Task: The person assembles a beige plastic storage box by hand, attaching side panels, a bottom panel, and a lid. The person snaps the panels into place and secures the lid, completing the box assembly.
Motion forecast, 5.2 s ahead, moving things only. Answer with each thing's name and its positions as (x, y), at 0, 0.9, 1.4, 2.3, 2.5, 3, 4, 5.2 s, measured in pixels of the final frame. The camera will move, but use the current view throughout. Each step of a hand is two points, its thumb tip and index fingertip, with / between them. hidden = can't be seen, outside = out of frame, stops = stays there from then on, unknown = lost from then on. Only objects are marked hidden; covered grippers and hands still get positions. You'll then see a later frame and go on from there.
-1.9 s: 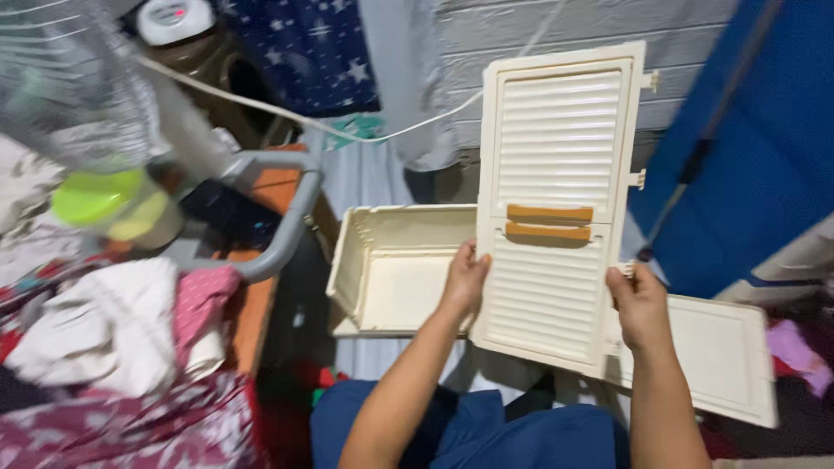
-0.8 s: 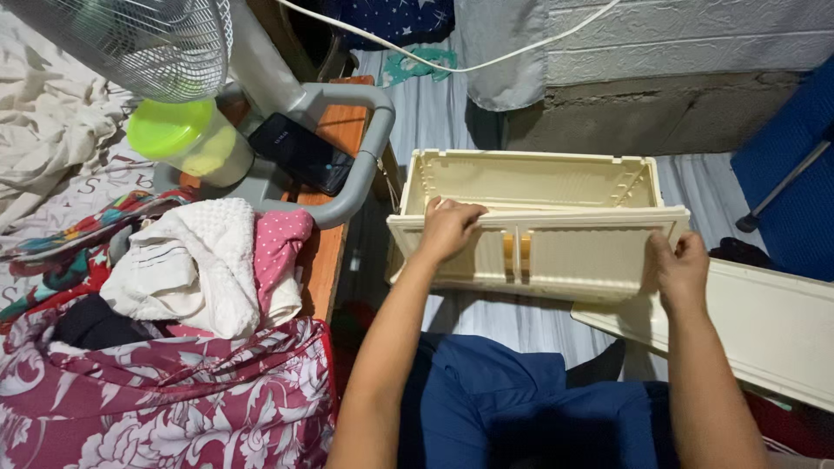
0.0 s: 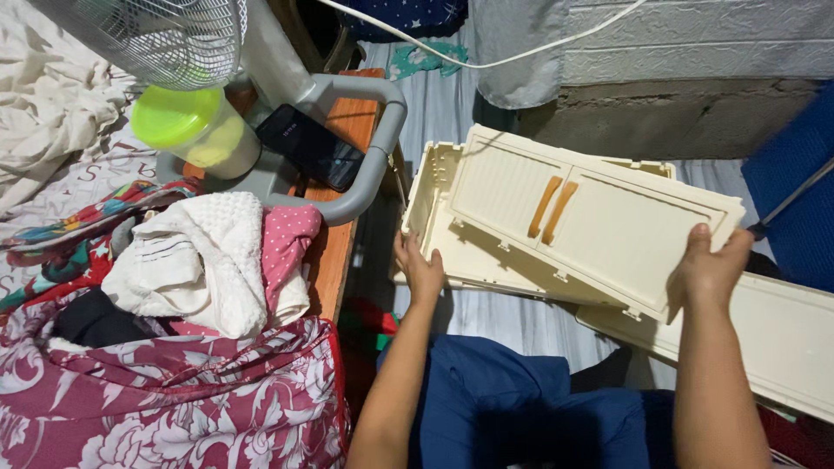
beige ribbed door panel with orange handles: (580, 221) (539, 229) (533, 232) stops
left hand: (435, 253)/(414, 234) (448, 266)/(446, 263) (442, 266)/(435, 260) (445, 264)/(446, 265) (447, 271)/(441, 269) (472, 294)/(460, 264) (445, 280)/(446, 263) (527, 298)/(538, 275)
right hand: (704, 228)/(722, 225) (634, 211)/(644, 203) (613, 236)/(637, 211) (534, 288)/(534, 266) (516, 296)/(513, 270) (507, 299)/(498, 268) (497, 279)/(491, 270) (561, 291)/(564, 272)

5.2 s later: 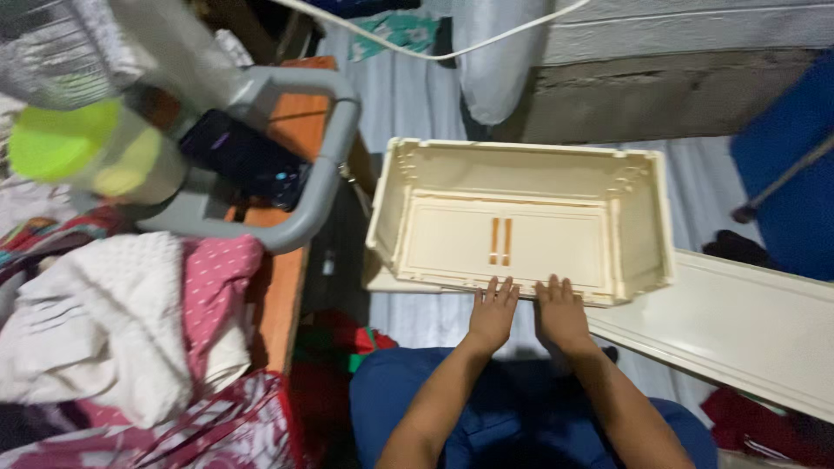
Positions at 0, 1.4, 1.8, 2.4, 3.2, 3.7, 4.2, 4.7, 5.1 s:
beige ribbed door panel with orange handles: (503, 244) (495, 245) (498, 245) (509, 259) (521, 273) (527, 285) (538, 292) (557, 290) (557, 289)
beige plastic storage box body: (516, 220) (516, 220) (516, 220) (516, 220) (516, 220) (532, 239) (540, 231) (566, 237) (565, 232)
left hand: (504, 313)/(515, 286) (483, 256)/(472, 242) (485, 254)/(478, 244) (493, 277)/(492, 263) (393, 278)/(389, 263) (386, 278)/(392, 250) (396, 281)/(393, 245) (425, 285)/(424, 251) (418, 281)/(415, 249)
right hand: (539, 305)/(542, 283) (498, 258)/(505, 246) (505, 252)/(506, 247) (499, 276)/(505, 269) (471, 256)/(472, 229) (455, 261)/(453, 242) (461, 274)/(466, 269) (438, 278)/(443, 258) (431, 280)/(439, 264)

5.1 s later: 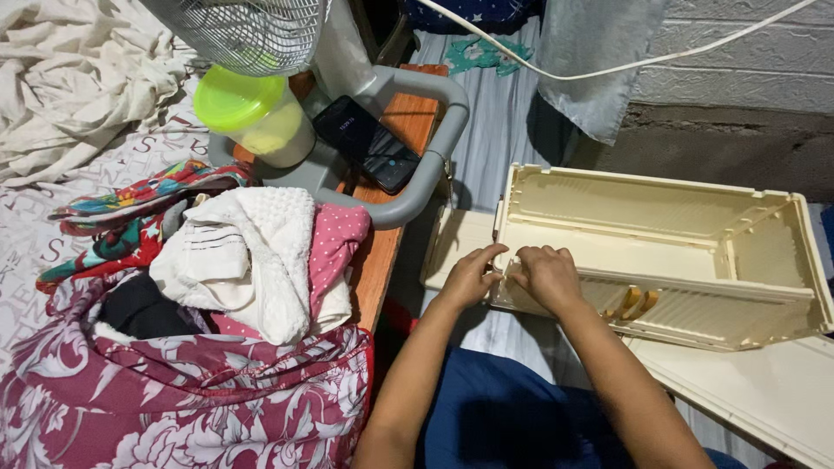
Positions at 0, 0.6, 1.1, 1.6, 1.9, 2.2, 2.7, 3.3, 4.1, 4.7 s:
beige ribbed door panel with orange handles: (641, 304) (640, 300) (640, 300) (642, 300) (644, 293) (645, 290) (644, 288) (636, 301) (602, 265) (602, 265)
beige plastic storage box body: (654, 253) (653, 250) (653, 249) (655, 249) (654, 247) (655, 251) (655, 242) (649, 245) (635, 242) (635, 242)
left hand: (500, 277)/(504, 246) (506, 275)/(511, 246) (507, 275)/(510, 245) (508, 274)/(511, 243) (497, 252)/(502, 226) (497, 254)/(502, 228) (501, 266)/(495, 232) (500, 261)/(494, 231) (561, 263)/(567, 226) (552, 318)/(556, 290)
right hand: (513, 278)/(523, 264) (516, 269)/(520, 258) (509, 274)/(521, 263) (513, 274)/(523, 264) (530, 258)/(528, 249) (548, 251)/(550, 239) (553, 251)/(556, 250) (546, 264)/(548, 264) (694, 309)/(705, 282) (616, 290)/(625, 275)

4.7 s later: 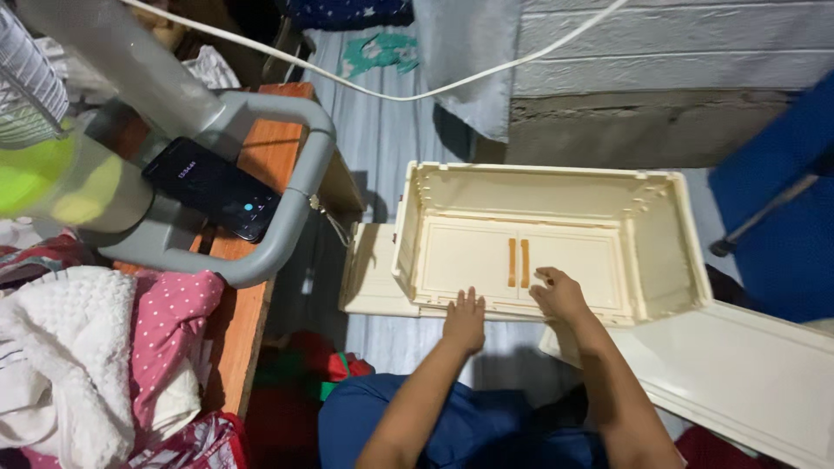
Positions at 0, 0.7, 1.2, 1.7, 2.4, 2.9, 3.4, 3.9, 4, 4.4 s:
beige ribbed door panel with orange handles: (520, 264) (528, 265) (532, 297) (530, 316) (529, 313) (531, 317) (533, 311) (538, 306) stops
beige plastic storage box body: (543, 241) (543, 241) (543, 241) (543, 241) (549, 243) (557, 245) (561, 238) (566, 236) stops
left hand: (477, 327)/(479, 297) (472, 327)/(480, 296) (459, 300)/(465, 285) (461, 316)/(473, 285) (387, 289)/(381, 257) (397, 282)/(390, 256) (396, 282)/(391, 261) (401, 287)/(397, 263) stops
right hand: (534, 290)/(542, 272) (531, 274)/(528, 270) (532, 310)/(529, 300) (542, 314)/(547, 308) (415, 288)/(415, 272) (406, 286)/(420, 279) (413, 289)/(414, 272) (434, 291)/(421, 284) stops

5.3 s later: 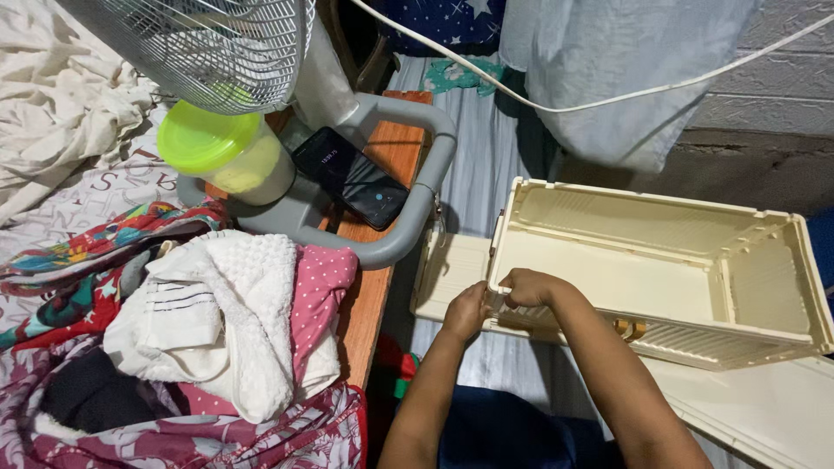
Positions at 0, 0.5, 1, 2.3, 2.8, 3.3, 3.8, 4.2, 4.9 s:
beige ribbed door panel with orange handles: (633, 328) (648, 329) (615, 329) (536, 317) (541, 322) (528, 316) (522, 314) (521, 310) (633, 330)
beige plastic storage box body: (649, 270) (650, 268) (611, 269) (531, 259) (534, 261) (527, 257) (520, 255) (519, 251) (585, 242)
left hand: (487, 308)/(485, 283) (557, 309)/(561, 284) (666, 339)/(678, 321) (651, 315)/(655, 311) (671, 327)/(667, 327) (632, 322)/(640, 319) (616, 318)/(624, 319) (629, 311)/(641, 310) (759, 258)/(790, 226)
right hand: (513, 306)/(503, 303) (589, 310)/(587, 290) (782, 347)/(802, 326) (686, 326)/(692, 299) (686, 327)/(695, 301) (667, 338)/(676, 315) (665, 337)/(671, 322) (659, 336)/(660, 325) (782, 246)/(805, 224)

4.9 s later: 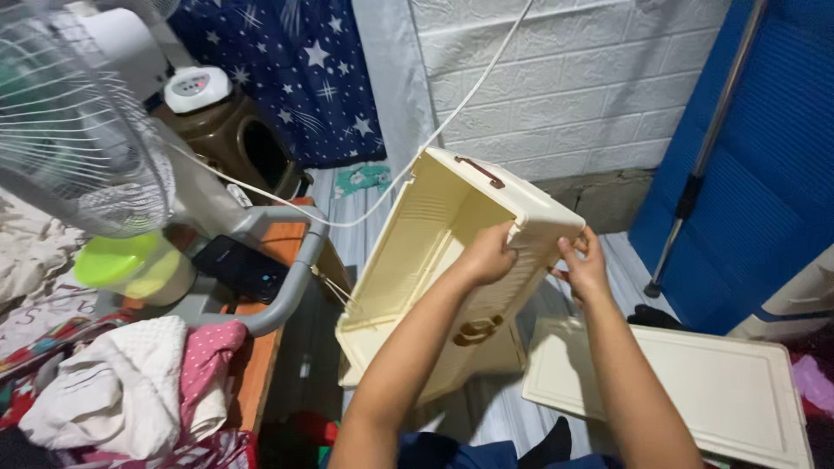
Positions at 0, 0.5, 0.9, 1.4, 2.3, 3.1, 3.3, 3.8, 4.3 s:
beige ribbed door panel with orange handles: (478, 328) (525, 335) (552, 336) (566, 334) (574, 320) (544, 321) (546, 320) (547, 321) (534, 328)
beige plastic storage box body: (450, 274) (483, 297) (493, 308) (497, 312) (502, 303) (483, 312) (485, 311) (484, 313) (466, 313)
left hand: (513, 251)/(525, 227) (535, 260)/(532, 244) (564, 272)/(559, 258) (581, 259)/(586, 223) (570, 208)/(582, 221) (543, 236)/(525, 221) (544, 238)/(522, 216) (542, 239)/(522, 215) (522, 241)/(527, 232)
right hand: (561, 243)/(577, 226) (582, 216)/(602, 193) (589, 205)/(595, 185) (592, 209)/(587, 187) (573, 205)/(562, 209) (545, 221)/(529, 219) (544, 224)/(529, 223) (541, 225)/(527, 223) (541, 226)/(518, 217)

